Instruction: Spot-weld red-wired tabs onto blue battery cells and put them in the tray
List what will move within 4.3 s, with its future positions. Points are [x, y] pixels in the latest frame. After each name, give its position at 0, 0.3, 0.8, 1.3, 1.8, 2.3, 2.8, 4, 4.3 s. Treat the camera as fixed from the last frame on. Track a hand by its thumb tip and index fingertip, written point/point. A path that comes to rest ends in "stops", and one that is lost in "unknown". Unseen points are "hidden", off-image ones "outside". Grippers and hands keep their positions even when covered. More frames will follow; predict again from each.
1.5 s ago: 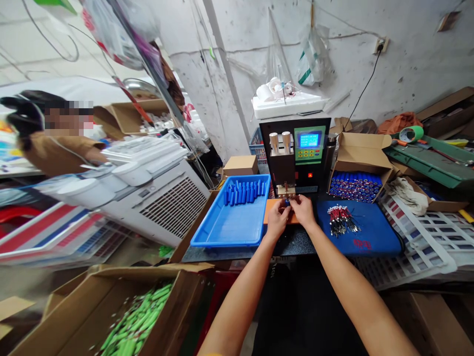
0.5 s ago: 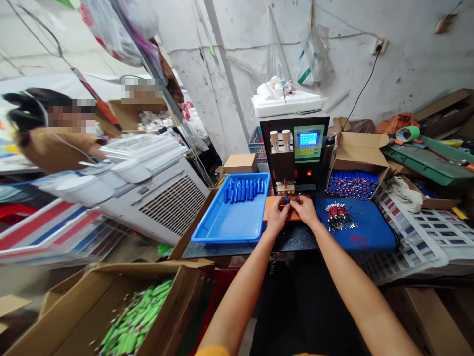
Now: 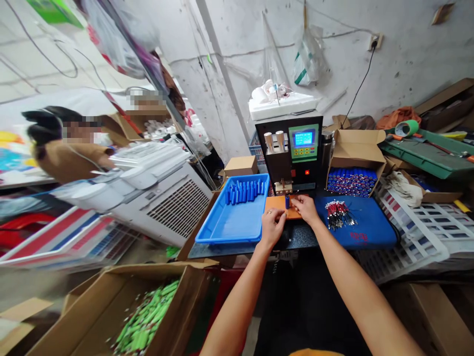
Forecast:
blue battery cell: [287, 202] [287, 203] [287, 201] [285, 205] [285, 200] [284, 200] [284, 200] [292, 207] [335, 184]
left hand: [285, 214]/[286, 214] [285, 210]/[287, 213] [286, 214]/[291, 205] [289, 206]/[289, 207] [289, 204]/[290, 201] [288, 204]/[289, 199] [287, 204]/[289, 199] [295, 209]/[295, 202] [340, 185]/[337, 180]
right hand: [291, 199]/[294, 205] [290, 202]/[293, 206] [292, 202]/[295, 207] [294, 197]/[298, 203] [291, 195]/[294, 201] [288, 195]/[289, 200] [287, 194]/[288, 199] [363, 203]/[358, 210] [377, 212]/[371, 219]

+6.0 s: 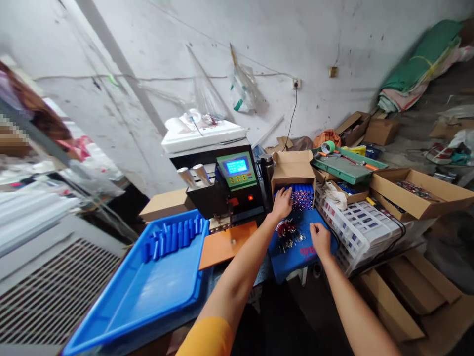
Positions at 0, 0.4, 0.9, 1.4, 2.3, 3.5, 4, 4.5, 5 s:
blue battery cell: hidden hidden hidden hidden hidden hidden hidden [200, 243] [223, 236]
red-wired tab lead: hidden hidden hidden hidden hidden [227, 259] [228, 243] [232, 242] [235, 233]
left hand: [291, 200]/[292, 188] [293, 200]/[292, 188] [266, 257]/[269, 247] [258, 269]/[262, 263] [256, 266]/[260, 260] [221, 263]/[226, 261] [185, 241]/[176, 236] [202, 239]/[203, 237] [229, 239]/[229, 235]
right hand: [311, 224]/[310, 229] [310, 223]/[310, 228] [307, 222]/[307, 225] [291, 225]/[291, 228] [285, 217]/[289, 216] [228, 257]/[234, 259] [230, 243]/[233, 246] [233, 239]/[236, 243] [236, 232]/[238, 233]

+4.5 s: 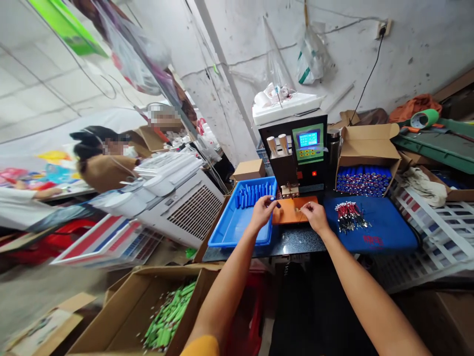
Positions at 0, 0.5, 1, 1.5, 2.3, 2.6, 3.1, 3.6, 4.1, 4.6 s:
blue battery cell: [274, 204] [291, 203] [292, 201] [292, 201] [291, 202] [291, 203] [294, 205] [294, 204] [295, 204] [296, 211]
red-wired tab lead: [299, 210] [303, 203] [297, 199] [296, 198] [295, 199] [295, 202] [298, 206] [298, 207] [299, 206] [303, 205]
left hand: [276, 201]/[276, 200] [296, 206]/[295, 203] [297, 206]/[297, 200] [296, 205]/[296, 199] [296, 205]/[296, 200] [296, 206]/[295, 201] [290, 211]/[290, 207] [295, 214]/[296, 216] [291, 216]/[295, 209] [296, 216]/[299, 205]
right hand: [301, 208]/[302, 211] [304, 201]/[304, 203] [297, 197]/[298, 200] [295, 198]/[295, 199] [294, 197]/[295, 199] [297, 202]/[299, 205] [298, 203]/[302, 209] [296, 208]/[298, 210] [298, 207]/[300, 211] [302, 201]/[306, 206]

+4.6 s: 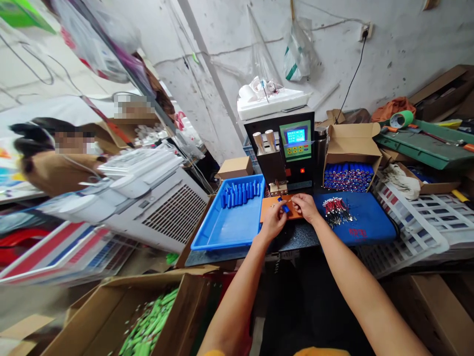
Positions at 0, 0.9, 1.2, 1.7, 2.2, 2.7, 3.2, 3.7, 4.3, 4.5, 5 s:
blue battery cell: [285, 209] [280, 202] [280, 200] [280, 200] [280, 201] [279, 202] [283, 203] [330, 181] hidden hidden hidden
red-wired tab lead: [292, 203] [293, 201] [287, 199] [284, 198] [284, 198] [283, 197] hidden hidden hidden hidden hidden
left hand: [285, 213]/[287, 203] [284, 205]/[285, 202] [284, 205]/[285, 201] [284, 205]/[284, 200] [284, 205]/[285, 201] [283, 205]/[284, 202] [288, 208]/[287, 205] [335, 182]/[334, 176] [340, 172]/[342, 165] [340, 174]/[342, 166] [316, 239]/[321, 232]
right hand: [291, 198]/[295, 203] [290, 196]/[294, 201] [287, 195]/[290, 200] [285, 195]/[285, 200] [282, 195]/[284, 199] [282, 195]/[284, 198] [321, 193]/[319, 200] [370, 211]/[360, 216] [370, 211]/[363, 218] [369, 211]/[363, 219] [356, 202]/[355, 209]

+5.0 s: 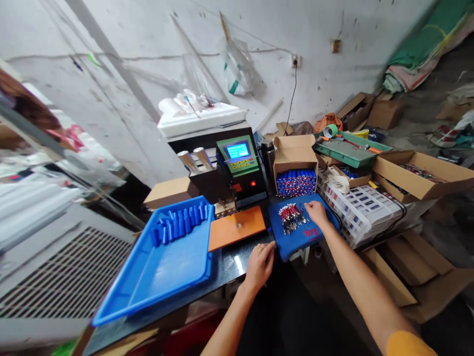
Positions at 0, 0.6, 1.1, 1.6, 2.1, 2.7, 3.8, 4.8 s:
red-wired tab lead: hidden hidden hidden hidden hidden [244, 238] [232, 242] [241, 216]
left hand: [272, 250]/[277, 242] [272, 249]/[275, 244] [274, 240]/[273, 231] [279, 232]/[280, 228] [249, 242]/[252, 242] [237, 240]/[244, 241] [235, 246]/[238, 251] [191, 222]/[189, 221]
right hand: [306, 203]/[307, 210] [297, 199]/[301, 203] [287, 204]/[294, 208] [278, 212]/[282, 219] [276, 214]/[277, 218] [249, 235]/[248, 235] [230, 244]/[238, 246] [241, 212]/[244, 217]

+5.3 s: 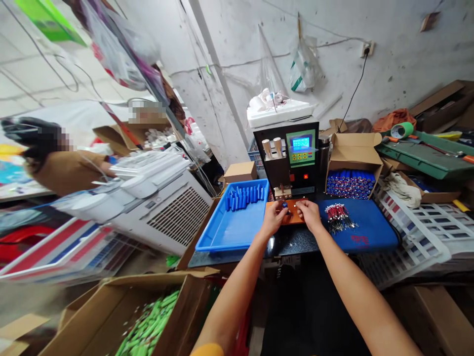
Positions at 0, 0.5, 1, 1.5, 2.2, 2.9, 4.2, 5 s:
left hand: [289, 208]/[288, 205] [290, 209]/[289, 204] [289, 208]/[289, 203] [289, 208]/[288, 203] [288, 207]/[288, 202] [289, 209]/[288, 204] [286, 218]/[289, 211] [290, 209]/[289, 210]
right hand: [296, 202]/[297, 207] [291, 198]/[293, 204] [288, 199]/[288, 203] [287, 198]/[287, 203] [287, 199]/[287, 203] [289, 201]/[292, 206] [291, 207]/[293, 212] [294, 202]/[299, 209]

